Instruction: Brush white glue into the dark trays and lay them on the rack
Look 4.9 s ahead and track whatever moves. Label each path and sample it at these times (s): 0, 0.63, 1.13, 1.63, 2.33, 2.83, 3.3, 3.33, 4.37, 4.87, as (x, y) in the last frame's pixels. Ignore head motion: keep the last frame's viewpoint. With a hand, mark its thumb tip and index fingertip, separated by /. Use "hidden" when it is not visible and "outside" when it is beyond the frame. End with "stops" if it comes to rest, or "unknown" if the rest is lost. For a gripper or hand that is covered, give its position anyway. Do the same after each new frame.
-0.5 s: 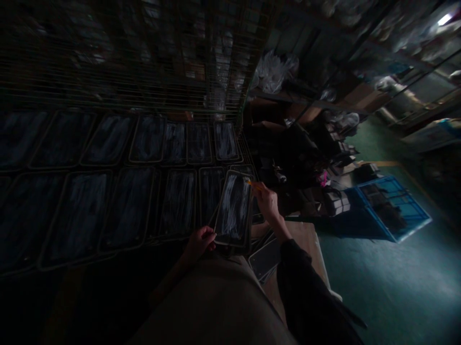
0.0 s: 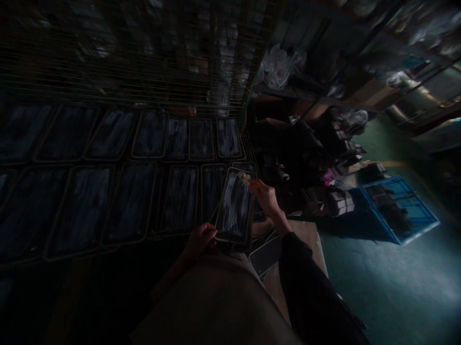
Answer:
yellow-handled glue brush: (250, 182) (241, 221) (250, 238) (252, 242) (253, 183) (272, 186) (267, 200) stops
dark rectangular tray: (236, 204) (235, 205) (236, 205) (235, 205) (235, 209) (238, 205) (214, 196) (209, 195) (183, 204) (172, 197)
left hand: (218, 230)/(215, 231) (217, 232)/(215, 231) (218, 233)/(215, 232) (219, 233)/(216, 232) (222, 234)/(219, 231) (221, 230)/(225, 223) (187, 206)/(192, 189) (181, 206)/(186, 190) (169, 236)/(164, 233) (164, 229)/(158, 227)
right hand: (253, 186)/(249, 182) (252, 232)/(246, 227) (262, 238)/(256, 236) (263, 244)/(256, 243) (256, 189)/(250, 185) (270, 199)/(266, 190) (254, 213)/(252, 206) stops

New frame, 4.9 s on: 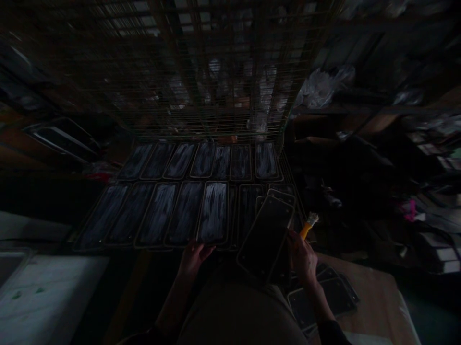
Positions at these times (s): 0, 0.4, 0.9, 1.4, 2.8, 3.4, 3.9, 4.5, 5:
yellow-handled glue brush: (306, 229) (311, 227) (300, 221) (291, 226) (276, 246) (271, 221) (264, 265) (274, 226) (298, 244)
dark rectangular tray: (265, 238) (265, 238) (271, 234) (272, 233) stops
left hand: (208, 240)/(204, 238) (215, 255)/(212, 257) (255, 255)/(250, 258) (257, 257)/(254, 257) (255, 255)/(249, 259) (252, 255)/(249, 257) (251, 257)/(251, 260) (253, 256)/(251, 259) (256, 257)/(251, 259)
right hand: (291, 240)/(290, 232) (302, 243)/(295, 231) (303, 234)/(298, 222) (296, 236)/(290, 230) (284, 248)/(278, 245) (273, 229)/(269, 224) (281, 268)/(273, 265) (282, 237)/(277, 231) (310, 246)/(303, 246)

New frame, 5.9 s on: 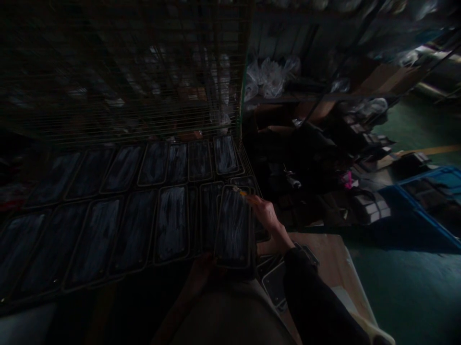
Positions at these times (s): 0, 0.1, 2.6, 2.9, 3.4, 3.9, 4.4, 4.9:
yellow-handled glue brush: (244, 194) (247, 193) hidden (245, 213) (268, 262) (234, 296) (207, 326) (212, 321)
dark rectangular tray: (233, 226) (233, 226) (181, 159) stops
left hand: (219, 258)/(219, 260) (220, 258)/(219, 259) (161, 183)/(168, 181) (167, 223)/(186, 209) (190, 263)/(218, 249) (151, 289)/(188, 270) (152, 317)/(179, 278) (158, 324)/(180, 288)

